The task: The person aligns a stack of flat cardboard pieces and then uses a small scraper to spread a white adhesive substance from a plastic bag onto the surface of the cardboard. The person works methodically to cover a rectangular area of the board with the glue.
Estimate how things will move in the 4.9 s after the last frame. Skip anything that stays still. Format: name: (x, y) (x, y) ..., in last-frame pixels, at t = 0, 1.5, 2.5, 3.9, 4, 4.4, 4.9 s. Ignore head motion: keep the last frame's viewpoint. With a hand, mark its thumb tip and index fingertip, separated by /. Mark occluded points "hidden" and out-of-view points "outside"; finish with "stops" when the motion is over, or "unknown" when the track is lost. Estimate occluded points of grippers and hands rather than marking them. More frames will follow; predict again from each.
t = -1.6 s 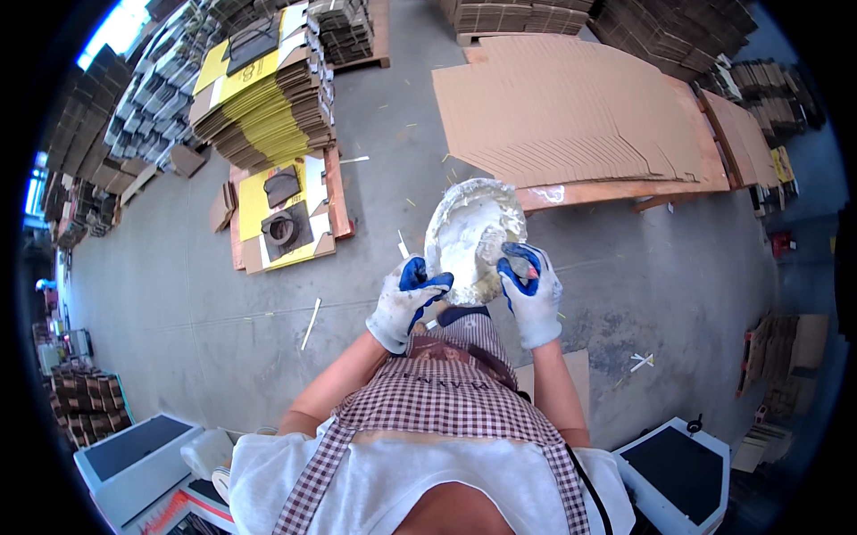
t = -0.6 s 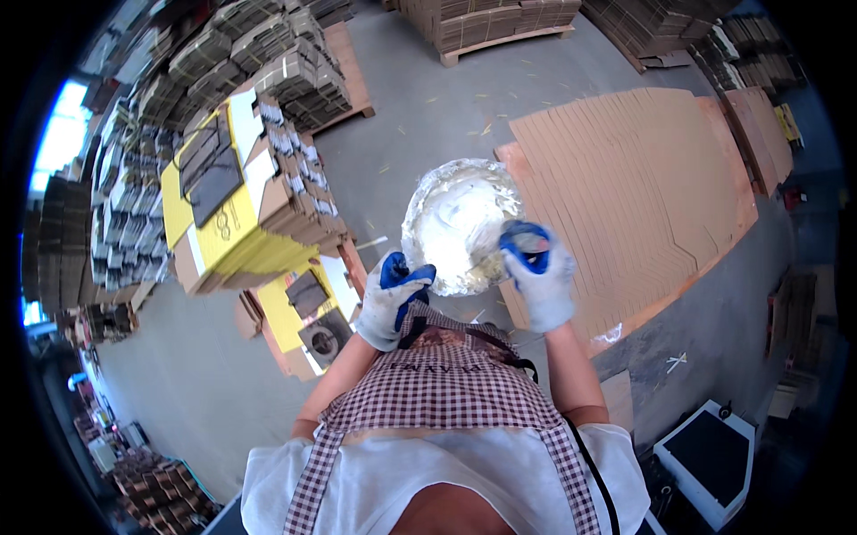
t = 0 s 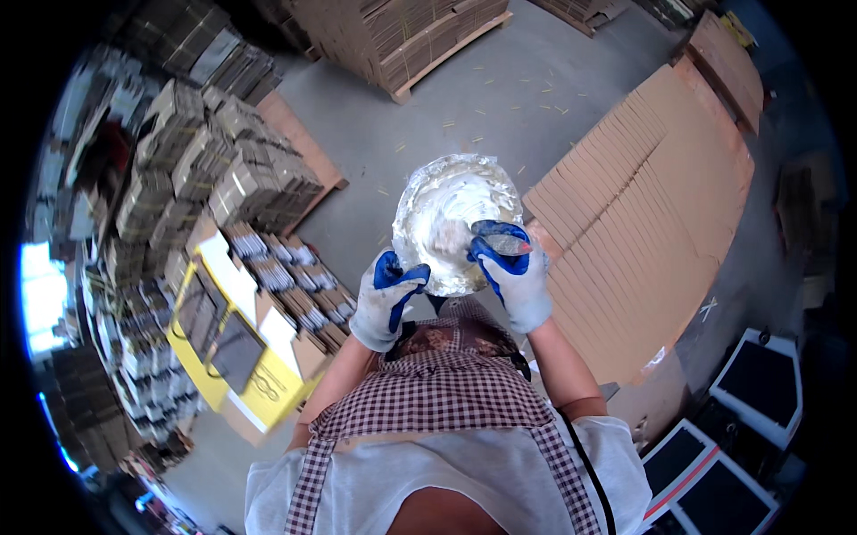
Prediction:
plastic-lined bowl of white glue: (458, 222) (512, 62) (580, 143) (562, 133) stops
small glue scraper brush with red-tipped handle: (487, 242) (523, 150) (431, 232) (407, 341) (432, 328) (412, 331) (381, 315)
left hand: (421, 276)/(417, 255) (486, 72)/(494, 76) (578, 124)/(589, 137) (522, 182)/(535, 185) (522, 180)/(535, 182) (525, 176)/(537, 177) (522, 184)/(536, 185)
right hand: (477, 260)/(490, 227) (521, 168)/(515, 155) (408, 246)/(415, 236) (411, 336)/(406, 349) (425, 324)/(421, 342) (409, 325)/(406, 340) (370, 316)/(370, 321)

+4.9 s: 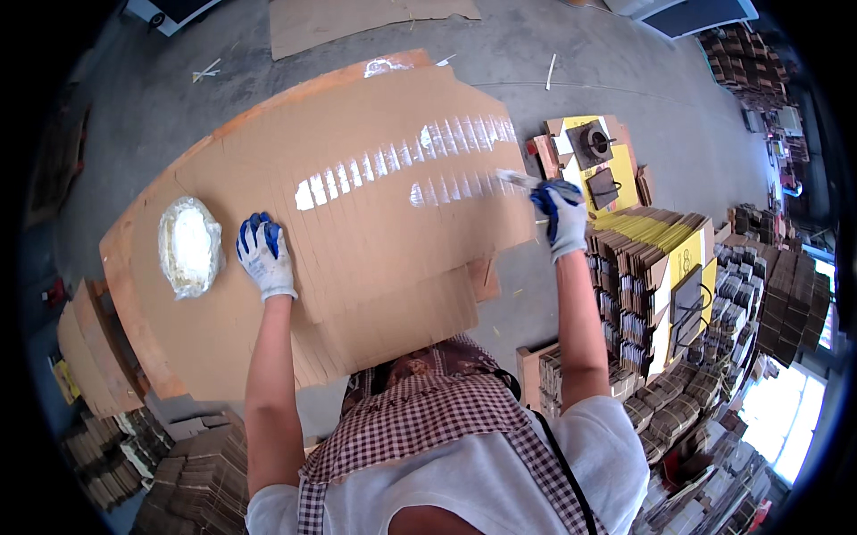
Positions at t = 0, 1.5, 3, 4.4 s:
small glue scraper brush with red-tipped handle: (530, 183) (422, 156) (531, 122) (500, 211)
right hand: (543, 189)/(547, 185) (421, 166)/(429, 154) (518, 116)/(537, 117) (489, 221)/(498, 203)

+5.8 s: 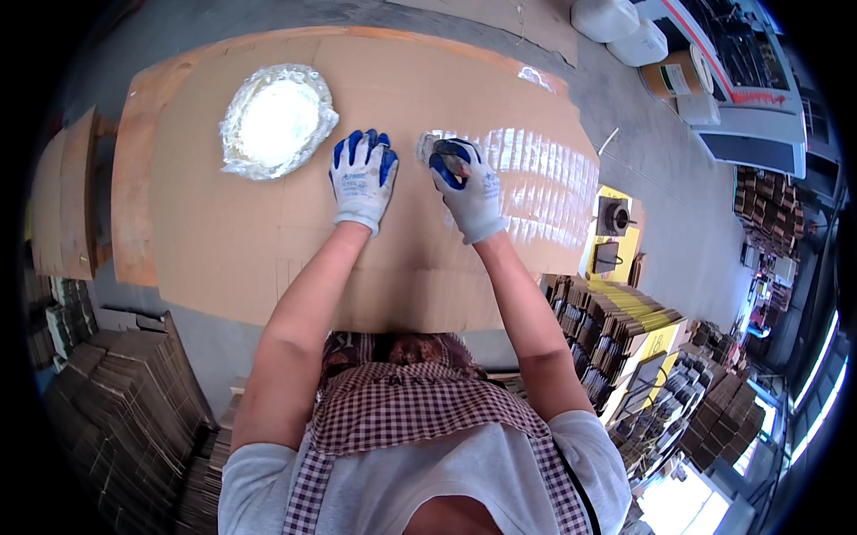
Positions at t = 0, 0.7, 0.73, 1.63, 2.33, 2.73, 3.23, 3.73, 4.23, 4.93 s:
small glue scraper brush with red-tipped handle: (442, 154) (429, 106) (427, 107) (414, 153) (398, 216) (397, 230) (421, 233) (414, 196) (422, 152) (424, 113)
left hand: (392, 161)/(383, 139) (390, 162)/(382, 139) (390, 161)/(382, 139) (381, 157)/(375, 136) stops
right hand: (434, 171)/(446, 144) (421, 115)/(432, 95) (420, 116)/(431, 96) (405, 164)/(418, 142) (393, 228)/(404, 202) (388, 244)/(398, 216) (413, 246)/(423, 218) (408, 210)/(419, 180) (408, 165)/(420, 140) (415, 120)/(429, 101)

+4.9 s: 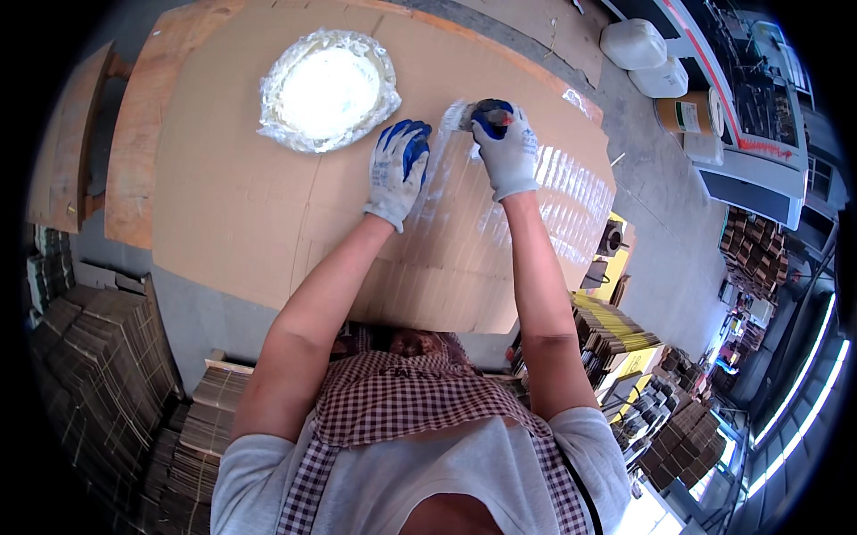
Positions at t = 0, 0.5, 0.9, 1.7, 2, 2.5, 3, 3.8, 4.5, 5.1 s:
small glue scraper brush with red-tipped handle: (482, 118) (502, 131) (520, 156) (506, 115) (503, 114) (546, 140) (520, 162) (583, 172) (577, 152) (507, 111)
right hand: (473, 122)/(488, 107) (492, 130)/(510, 122) (508, 157)/(524, 145) (488, 108)/(510, 111) (498, 114)/(522, 114) (539, 136)/(555, 137) (505, 170)/(515, 147) (570, 167)/(581, 165) (561, 144)/(582, 149) (505, 108)/(526, 111)

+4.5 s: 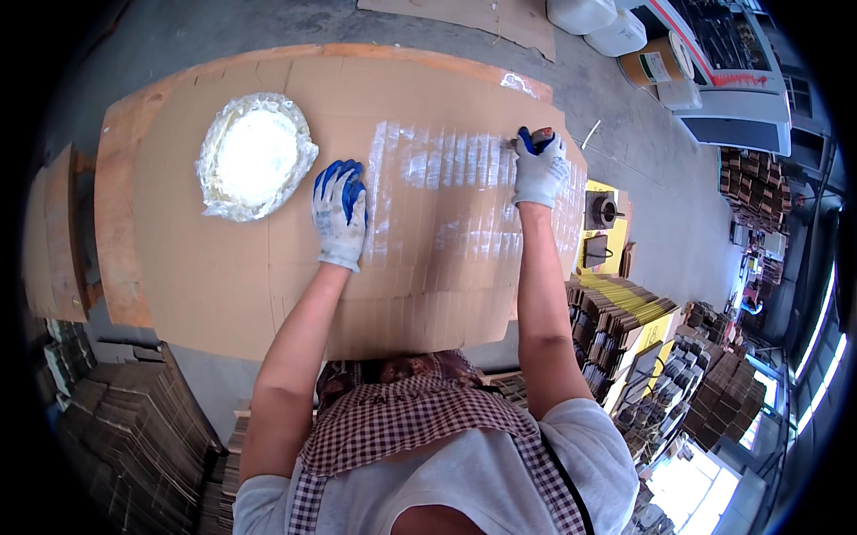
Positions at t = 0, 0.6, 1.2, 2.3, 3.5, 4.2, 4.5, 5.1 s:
small glue scraper brush with red-tipped handle: (529, 139) (436, 120) (426, 113) (438, 173) (438, 257) (481, 200) (439, 201) (508, 176)
right hand: (510, 135)/(534, 135) (432, 118)/(458, 114) (409, 117)/(434, 110) (426, 186)/(443, 165) (424, 265)/(440, 239) (466, 229)/(471, 199) (450, 228)/(443, 205) (491, 187)/(495, 159)

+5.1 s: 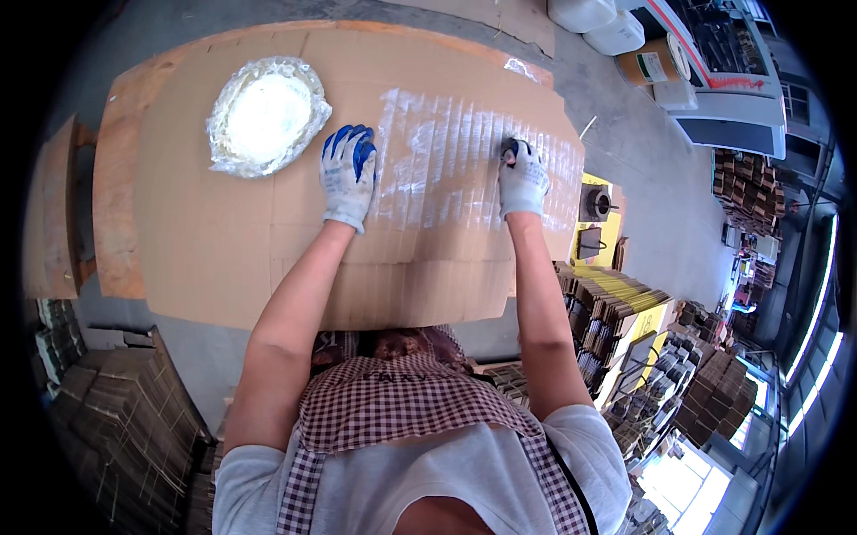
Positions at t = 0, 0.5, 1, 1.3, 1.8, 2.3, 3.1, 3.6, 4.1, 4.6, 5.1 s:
small glue scraper brush with red-tipped handle: (510, 151) (425, 146) (420, 212) (453, 203) (469, 225) (444, 235) (498, 246) (540, 241) (573, 232) (524, 199) (501, 182)
left hand: (373, 150)/(369, 132) (372, 152)/(369, 135) (375, 152)/(371, 133) (371, 151)/(367, 133) (370, 149)/(367, 131) (363, 149)/(363, 132) (352, 150)/(351, 134) (345, 151)/(346, 134) (342, 150)/(341, 135) (349, 150)/(349, 134) (358, 152)/(358, 137)
right hand: (493, 162)/(498, 135) (442, 159)/(437, 135) (433, 223)/(433, 198) (445, 227)/(449, 198) (472, 244)/(472, 218) (450, 267)/(445, 246) (502, 273)/(501, 251) (539, 260)/(542, 243) (566, 248)/(571, 234) (520, 212)/(530, 192) (499, 192)/(512, 174)

